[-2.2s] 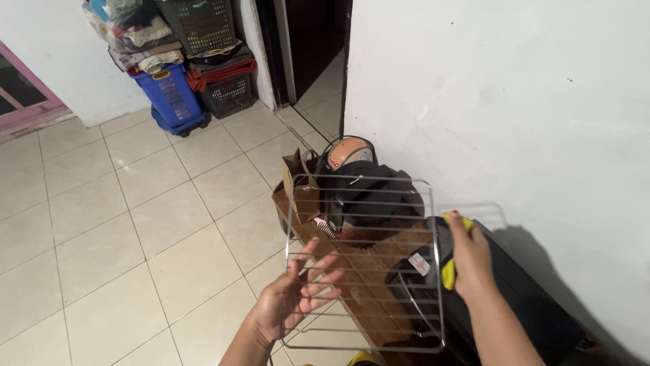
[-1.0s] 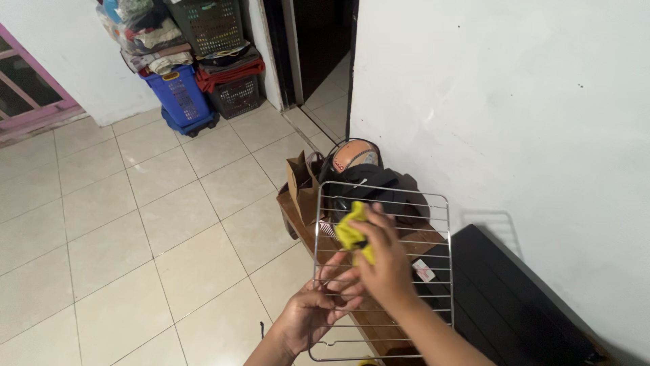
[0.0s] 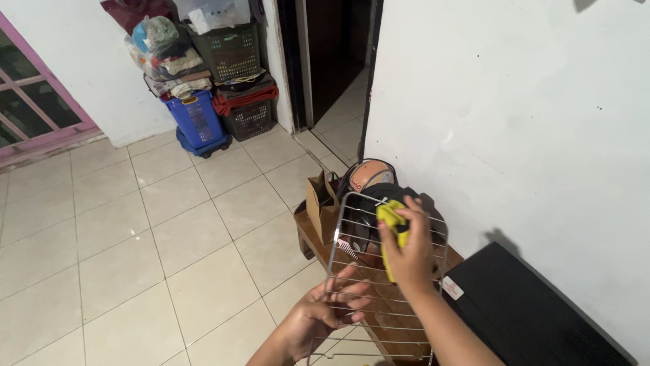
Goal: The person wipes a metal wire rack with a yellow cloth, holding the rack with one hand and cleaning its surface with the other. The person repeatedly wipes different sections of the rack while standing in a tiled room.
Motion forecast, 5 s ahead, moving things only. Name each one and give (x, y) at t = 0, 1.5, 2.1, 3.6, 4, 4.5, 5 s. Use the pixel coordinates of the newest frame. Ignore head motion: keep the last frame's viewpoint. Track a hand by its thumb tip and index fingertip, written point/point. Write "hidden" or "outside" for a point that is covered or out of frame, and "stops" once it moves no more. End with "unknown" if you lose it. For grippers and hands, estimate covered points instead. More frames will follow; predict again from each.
metal wire rack: (380, 283) (406, 313) (330, 291) (328, 291) (376, 287) (406, 293) (391, 286)
yellow cloth: (393, 234) (456, 267) (404, 291) (309, 254) (360, 255) (403, 241) (372, 224)
left hand: (331, 323)/(352, 269) (317, 245)/(353, 222) (281, 218)/(319, 196) (313, 230)/(339, 202) (361, 255)/(348, 230) (383, 257)/(376, 225) (361, 206)/(388, 190)
right hand: (381, 224)/(398, 212) (448, 242)/(455, 241) (404, 261)/(409, 261) (299, 263)/(291, 237) (349, 265)/(338, 238) (397, 240)/(392, 220) (359, 221)/(357, 197)

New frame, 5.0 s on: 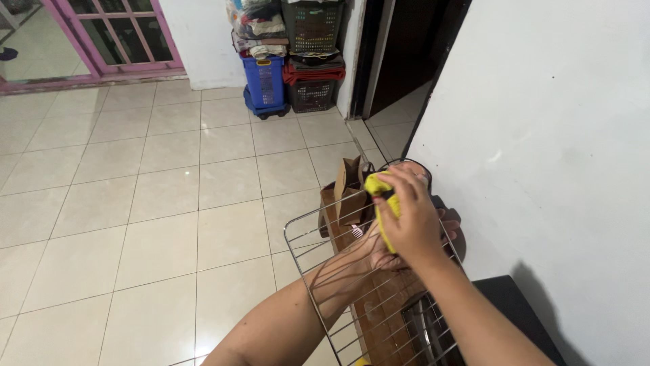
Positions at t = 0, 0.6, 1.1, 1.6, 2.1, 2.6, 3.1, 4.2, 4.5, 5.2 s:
metal wire rack: (384, 270) (358, 261) (357, 261) (361, 254) (389, 262) (388, 262) (349, 253) (331, 249) (339, 250) (362, 305)
yellow cloth: (383, 205) (341, 200) (324, 203) (368, 189) (381, 196) (371, 214) (331, 218) (335, 206) (309, 251) (386, 259)
left hand: (380, 188)/(410, 179) (356, 196)/(391, 188) (368, 195)/(409, 199) (363, 185)/(398, 178) (370, 191)/(398, 173) (366, 227)/(361, 201) (362, 195)/(392, 187) (347, 182)/(371, 192) (348, 178)/(380, 179) (336, 231)/(357, 219)
right hand: (372, 200)/(377, 175) (335, 197)/(336, 176) (318, 200)/(318, 178) (361, 190)/(362, 167) (376, 202)/(378, 179) (370, 221)/(365, 195) (334, 235)/(326, 213) (332, 225)/(330, 201) (317, 276)/(297, 262) (381, 266)/(383, 239)

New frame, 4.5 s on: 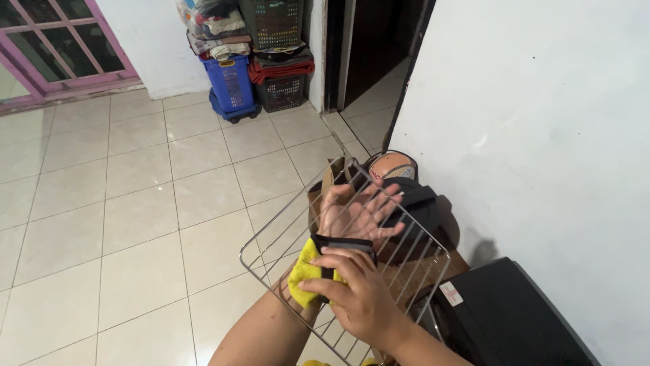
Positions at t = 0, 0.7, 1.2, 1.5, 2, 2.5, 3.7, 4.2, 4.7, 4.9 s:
metal wire rack: (347, 260) (374, 311) (393, 295) (393, 289) (355, 276) (331, 278) (364, 305) (342, 321) (302, 326) (274, 300)
yellow cloth: (319, 268) (395, 262) (417, 234) (415, 231) (363, 273) (344, 255) (374, 297) (341, 300) (298, 267) (285, 304)
left hand: (348, 183)/(380, 181) (338, 239)/(358, 223) (324, 236)/(366, 236) (321, 286)/(339, 296) (304, 294)/(308, 302) (282, 303)/(281, 310) (325, 351)/(330, 357) outside outside (244, 349)/(246, 355)
right hand: (330, 294)/(308, 283) (390, 270)/(389, 242) (406, 237)/(413, 214) (407, 234)/(414, 213) (359, 291)/(361, 263) (337, 265)/(341, 240) (377, 315)/(373, 282) (346, 317)/(335, 291) (301, 279)/(291, 257) (296, 322)/(280, 298)

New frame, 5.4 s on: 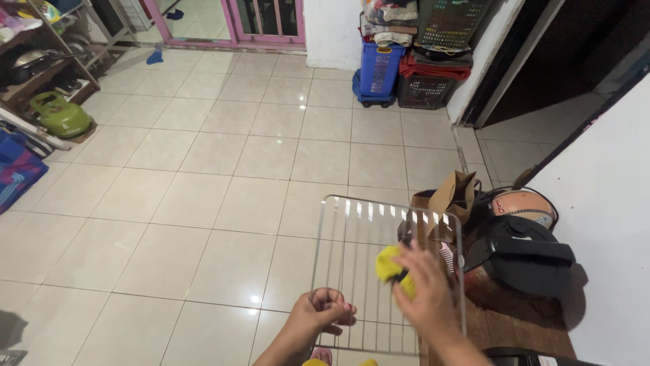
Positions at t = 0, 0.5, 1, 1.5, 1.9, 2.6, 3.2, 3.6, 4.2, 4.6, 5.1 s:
metal wire rack: (388, 274) (400, 284) (378, 281) (374, 264) (381, 260) (366, 255) (364, 238) (376, 239) (371, 234) (378, 256) (375, 244)
yellow cloth: (396, 270) (454, 235) (435, 258) (424, 282) (428, 287) (414, 292) (419, 275) (428, 267) (424, 263) (430, 263) (425, 266)
left hand: (347, 305)/(340, 308) (354, 301)/(347, 308) (334, 293)/(325, 300) (337, 283)/(331, 293) (339, 278)/(341, 290) (319, 272)/(323, 290) (319, 259)/(324, 277) (325, 257)/(330, 275) (324, 256)/(330, 273) (327, 270)/(330, 289) (326, 263)/(334, 276)
right hand: (394, 284)/(393, 260) (452, 242)/(460, 221) (434, 259)/(444, 238) (423, 284)/(429, 263) (428, 287)/(437, 266) (413, 293)/(417, 270) (417, 279)/(422, 255) (425, 270)/(433, 247) (424, 266)/(431, 242) (428, 262)/(438, 241) (420, 266)/(426, 244)

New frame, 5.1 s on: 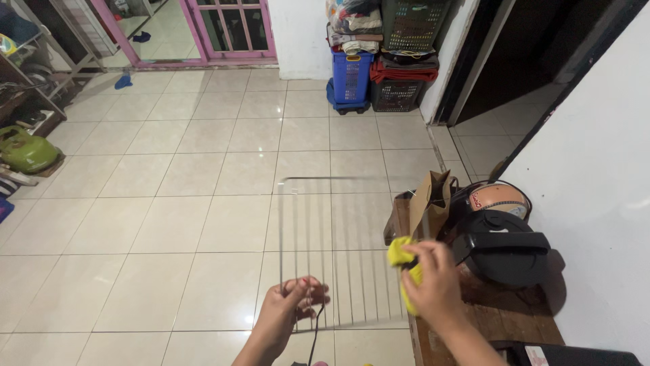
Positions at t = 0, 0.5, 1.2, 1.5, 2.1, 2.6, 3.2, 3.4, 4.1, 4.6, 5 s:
metal wire rack: (355, 252) (362, 266) (365, 276) (378, 287) (392, 296) (385, 287) (418, 296) (428, 286) (438, 286) (420, 269) (424, 300)
yellow cloth: (406, 268) (388, 276) (388, 281) (408, 274) (416, 284) (413, 267) (444, 273) (445, 295) (460, 315) (418, 308) (426, 253)
left hand: (308, 277)/(318, 289) (316, 290)/(324, 303) (318, 289)/(325, 301) (327, 288)/(333, 302) (340, 286)/(345, 301) (331, 280)/(336, 294) (363, 300)/(368, 310) (378, 301)/(386, 310) (391, 307)/(405, 316) (366, 289)/(385, 302) (368, 298)/(373, 324)
right hand: (402, 269)/(405, 247) (386, 281)/(386, 257) (386, 284)/(388, 261) (404, 274)/(412, 253) (415, 284)/(425, 265) (411, 267)/(420, 246) (440, 274)/(448, 252) (441, 298)/(448, 277) (457, 322)/(458, 298) (419, 325)/(413, 299) (420, 256)/(426, 234)

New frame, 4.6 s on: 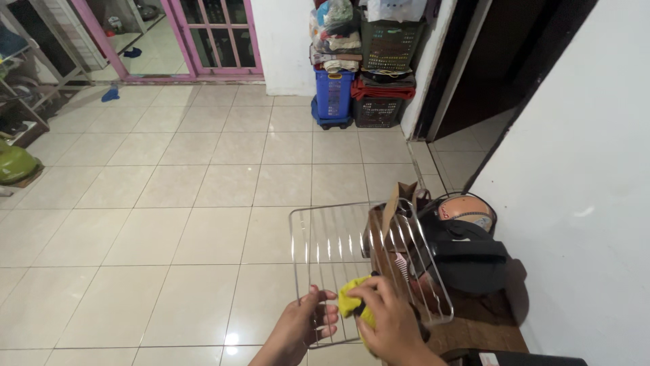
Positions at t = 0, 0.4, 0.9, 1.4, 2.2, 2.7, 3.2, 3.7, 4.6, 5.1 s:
metal wire rack: (366, 268) (366, 296) (357, 282) (362, 258) (382, 301) (378, 262) (440, 322) (415, 306) (359, 279) (364, 294)
yellow cloth: (359, 303) (367, 251) (349, 238) (346, 260) (389, 261) (398, 278) (409, 244) (383, 237) (329, 241) (359, 224)
left hand: (314, 287)/(332, 300) (313, 295)/(318, 320) (291, 269)/(304, 301) (300, 251)/(318, 282) (321, 278)/(333, 315) (314, 263)/(344, 289) (394, 339)/(386, 345) (370, 314)/(362, 330) (307, 273)/(310, 296) (312, 292)/(309, 309)
right hand: (359, 320)/(353, 294) (363, 255)/(368, 233) (347, 240)/(350, 219) (340, 266)/(344, 246) (384, 252)/(396, 234) (392, 270)/(397, 249) (401, 240)/(407, 218) (378, 237)/(384, 215) (328, 251)/(328, 227) (350, 207)/(366, 198)

